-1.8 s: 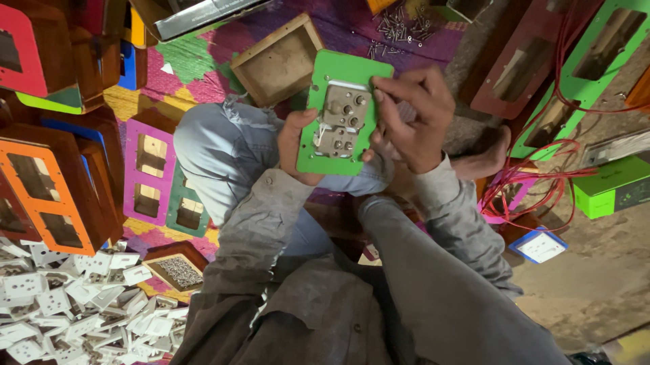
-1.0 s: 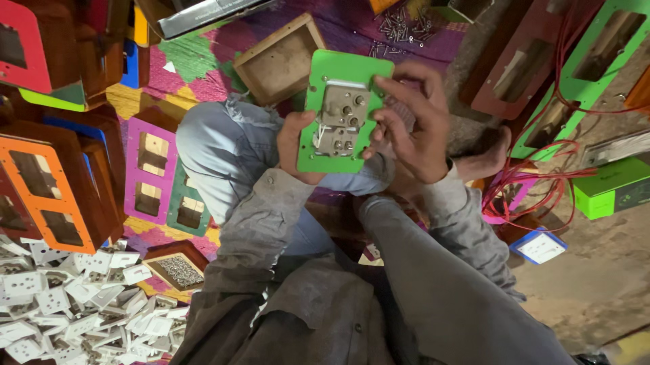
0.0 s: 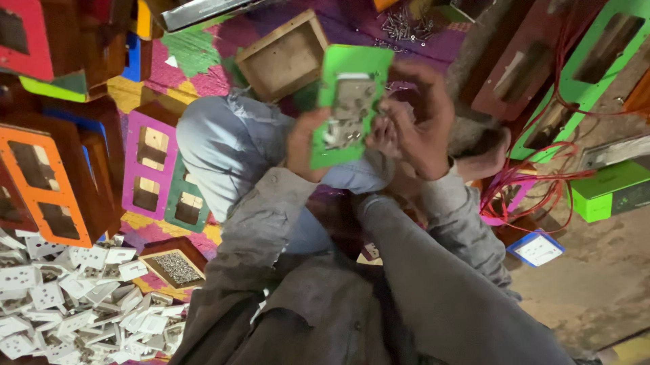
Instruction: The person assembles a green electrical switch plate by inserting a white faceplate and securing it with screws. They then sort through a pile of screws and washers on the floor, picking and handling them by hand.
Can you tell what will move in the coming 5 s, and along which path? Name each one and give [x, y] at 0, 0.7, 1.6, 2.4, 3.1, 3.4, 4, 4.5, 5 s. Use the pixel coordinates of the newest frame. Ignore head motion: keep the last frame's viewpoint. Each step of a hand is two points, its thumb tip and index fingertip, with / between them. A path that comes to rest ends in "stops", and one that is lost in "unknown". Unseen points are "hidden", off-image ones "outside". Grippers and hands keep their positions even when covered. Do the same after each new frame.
green switch plate with white socket: [349, 105] [393, 119] [274, 70] [544, 198] [563, 244] [561, 250] [558, 268] stops
open wooden switch box: [283, 57] [283, 57] hidden hidden [560, 231] [556, 237] [546, 252] stops
left hand: [326, 106]/[368, 88] [383, 106]/[374, 67] [360, 164]/[353, 151] [439, 150]/[437, 139] [357, 160]/[352, 136] [374, 128]/[369, 114] [379, 86]/[375, 82] [398, 81]/[393, 77] [362, 76]/[372, 38]
right hand: [385, 104]/[401, 72] [405, 126]/[415, 82] [330, 63]/[273, 11] [486, 193]/[537, 188] [537, 234]/[567, 241] [562, 192]/[584, 188] [431, 42]/[434, 30] [433, 39]/[442, 33] [412, 71]/[410, 59]

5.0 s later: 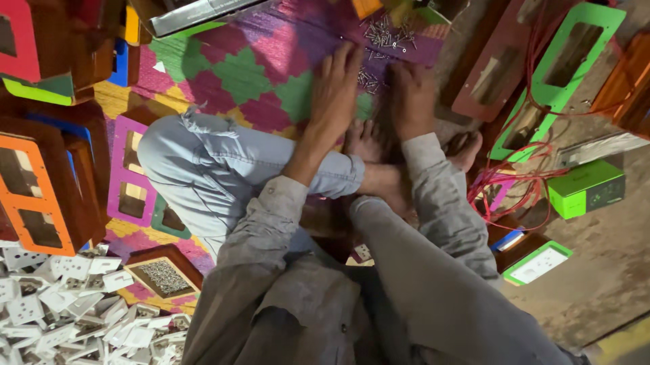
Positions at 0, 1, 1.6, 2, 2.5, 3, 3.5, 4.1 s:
left hand: [348, 82]/[357, 46] [339, 77]/[341, 68] stops
right hand: [395, 78]/[393, 65] outside [411, 51]/[420, 47] [410, 40]/[419, 34] [449, 42]/[456, 33] [409, 48]/[410, 42] [407, 55]/[414, 48] [410, 42]/[415, 35]

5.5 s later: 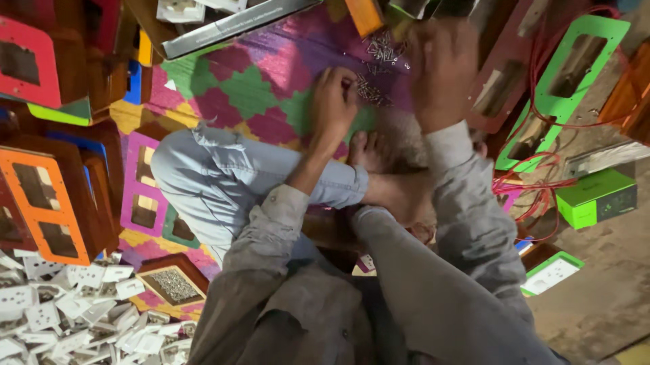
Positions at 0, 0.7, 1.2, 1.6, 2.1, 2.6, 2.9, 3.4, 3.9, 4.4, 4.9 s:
left hand: [352, 86]/[350, 79] [354, 86]/[351, 81] [353, 86]/[352, 81] [352, 85]/[350, 80] [354, 86]/[352, 80] [368, 83]/[363, 73] [369, 83]/[364, 66] [331, 82]/[330, 65] [339, 95]/[349, 75] [352, 101]/[361, 63] [348, 95]/[356, 61]
right hand: [413, 38]/[422, 31] [406, 65]/[401, 55] [402, 48]/[410, 45] [413, 51]/[418, 44] [385, 71]/[393, 71] [394, 74]/[405, 70] [397, 80]/[411, 77] [379, 107]/[376, 86] [379, 108]/[373, 83] [393, 85]/[384, 65] [374, 91]/[376, 80]

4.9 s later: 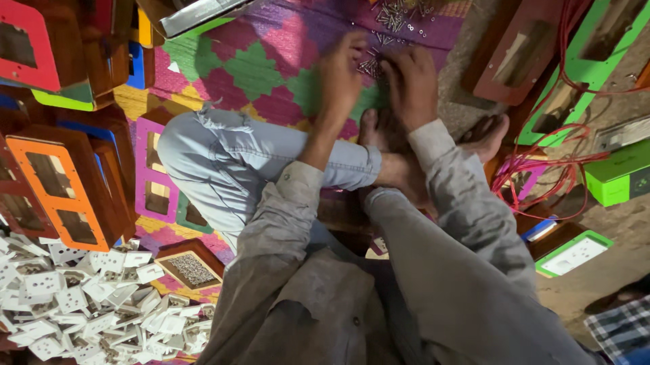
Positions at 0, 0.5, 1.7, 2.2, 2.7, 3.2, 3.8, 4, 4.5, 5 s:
small open green-black cardboard box: hidden hidden hidden hidden hidden outside [427, 50] [421, 49] [417, 39] [431, 39]
left hand: [358, 71]/[365, 34] [341, 58]/[347, 29] [341, 48]/[351, 24] [340, 52]/[352, 22] [336, 52]/[350, 24] [337, 47]/[349, 22] [340, 46]/[353, 22] [343, 48]/[354, 23] [347, 48]/[356, 29] [354, 48]/[362, 27]
right hand: [385, 65]/[388, 53] [380, 50]/[385, 43] [381, 74]/[378, 60] [369, 72]/[372, 67] [422, 11]/outside [416, 15]/outside [416, 71]/[439, 19] [413, 70]/[434, 9] [414, 66]/[427, 13] [439, 59]/[427, 18]

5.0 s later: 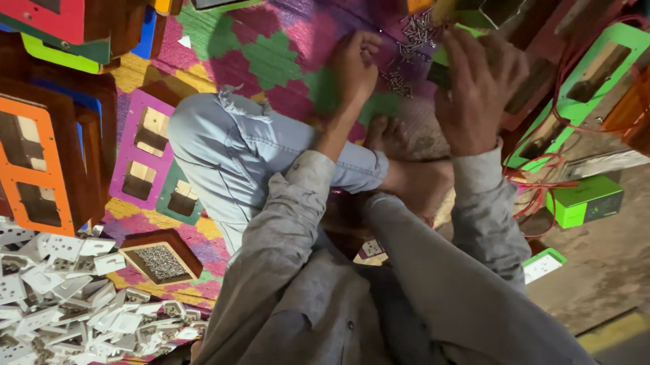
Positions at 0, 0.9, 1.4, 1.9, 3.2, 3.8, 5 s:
small open green-black cardboard box: [447, 59] [443, 88] hidden hidden hidden hidden hidden
small open green-black cardboard box: [493, 12] [493, 12] [473, 14] [472, 55] hidden hidden hidden
left hand: [365, 54]/[377, 35] [407, 102]/[453, 44] unknown
right hand: [450, 78]/[450, 39] [430, 111]/[488, 70] [447, 42]/outside [458, 88]/[490, 40] [483, 22]/[547, 6] [420, 65]/[417, 42] [411, 74]/[411, 48]

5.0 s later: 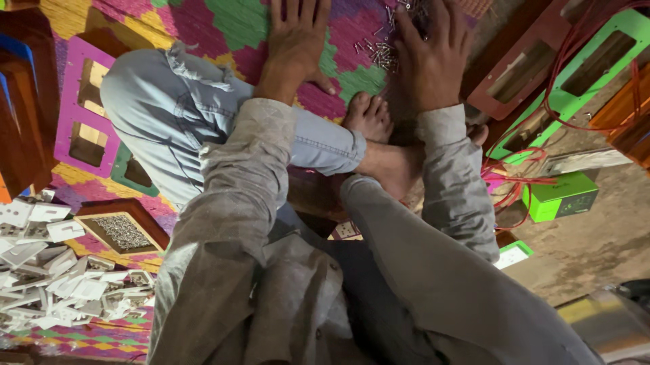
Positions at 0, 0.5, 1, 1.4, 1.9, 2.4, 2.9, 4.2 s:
left hand: [329, 90]/outside [329, 89]/outside [329, 91]/outside [330, 91]/outside [331, 90]/outside [331, 91]/outside [329, 89]/outside [377, 63]/[389, 53]
right hand: [402, 46]/[404, 16] [407, 43]/[407, 14] [422, 48]/[426, 25] [417, 50]/[421, 19] [387, 66]/[385, 32] [409, 63]/[413, 49] [392, 74]/[406, 66] [396, 66]/[396, 61]

